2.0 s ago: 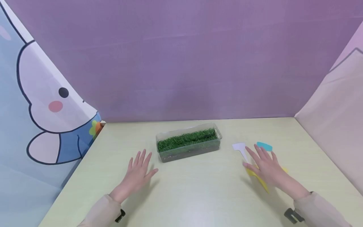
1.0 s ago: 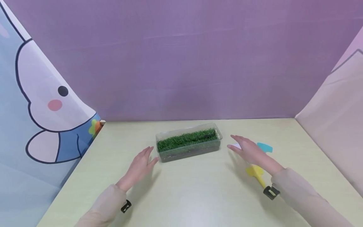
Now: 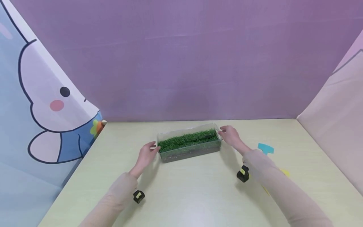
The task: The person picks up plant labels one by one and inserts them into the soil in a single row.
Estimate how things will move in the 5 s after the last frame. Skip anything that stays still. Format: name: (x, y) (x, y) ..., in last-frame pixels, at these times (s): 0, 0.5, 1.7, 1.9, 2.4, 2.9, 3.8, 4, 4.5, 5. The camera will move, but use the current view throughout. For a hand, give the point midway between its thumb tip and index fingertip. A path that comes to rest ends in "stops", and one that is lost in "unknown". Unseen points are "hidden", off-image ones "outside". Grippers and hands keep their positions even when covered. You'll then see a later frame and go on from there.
clear plastic planter with grass: (189, 143) (189, 143) (194, 152) (194, 152) (196, 155) (196, 155) (199, 161) stops
left hand: (156, 145) (157, 145) (159, 151) (159, 151) (160, 153) (160, 153) (161, 159) stops
right hand: (218, 130) (219, 132) (227, 146) (228, 147) (230, 151) (230, 151) (235, 158) stops

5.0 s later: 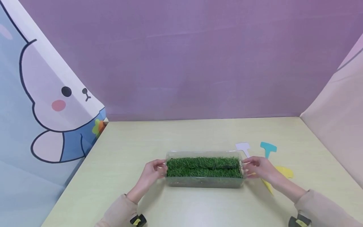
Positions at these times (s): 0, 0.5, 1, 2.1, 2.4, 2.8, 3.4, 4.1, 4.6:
white T-shaped plant label: (244, 148) (244, 148) (244, 148) (242, 148) (243, 148) (243, 148) (243, 147) (246, 144) (244, 140)
right hand: (242, 166) (244, 158) (242, 150) (240, 146) (241, 147) (241, 147) (242, 147) (242, 141) (242, 135)

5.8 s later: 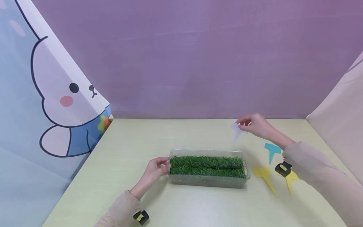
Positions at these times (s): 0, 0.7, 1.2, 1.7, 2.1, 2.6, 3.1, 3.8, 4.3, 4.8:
white T-shaped plant label: (238, 131) (220, 134) (207, 139) (198, 142) (190, 148) (184, 152) (181, 155) (181, 157) (179, 159) (178, 160)
right hand: (237, 125) (219, 130) (205, 135) (196, 138) (188, 143) (182, 148) (179, 151) (177, 154) (177, 156) (175, 159)

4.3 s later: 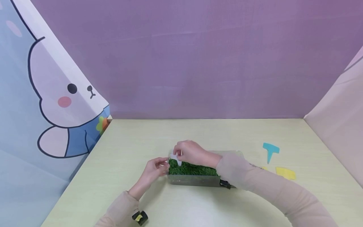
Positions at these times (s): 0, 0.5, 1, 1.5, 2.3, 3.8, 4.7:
right hand: (175, 157) (174, 159) (173, 158) (173, 158) (197, 154) (250, 155) (260, 171)

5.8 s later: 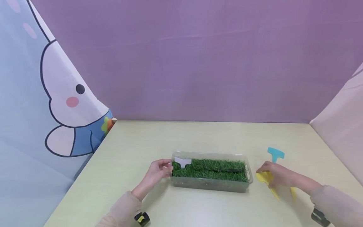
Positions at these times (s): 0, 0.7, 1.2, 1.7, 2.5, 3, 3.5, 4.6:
yellow T-shaped plant label: (266, 178) (266, 178) (266, 178) (270, 177) (270, 170) (262, 158) (247, 154) (213, 157)
right hand: (263, 180) (263, 181) (263, 181) (267, 175) (268, 163) (259, 153) (244, 149) (213, 154)

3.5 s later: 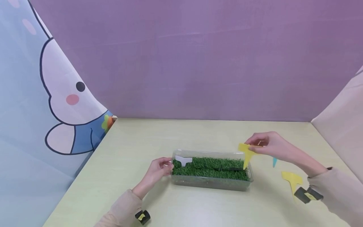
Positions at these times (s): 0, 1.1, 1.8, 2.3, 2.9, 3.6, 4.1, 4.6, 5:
yellow T-shaped plant label: (248, 153) (214, 156) (202, 159) (201, 161) stops
right hand: (246, 147) (214, 153) (201, 157) (200, 159) (200, 161) (201, 162) (200, 163) (201, 164) (201, 161)

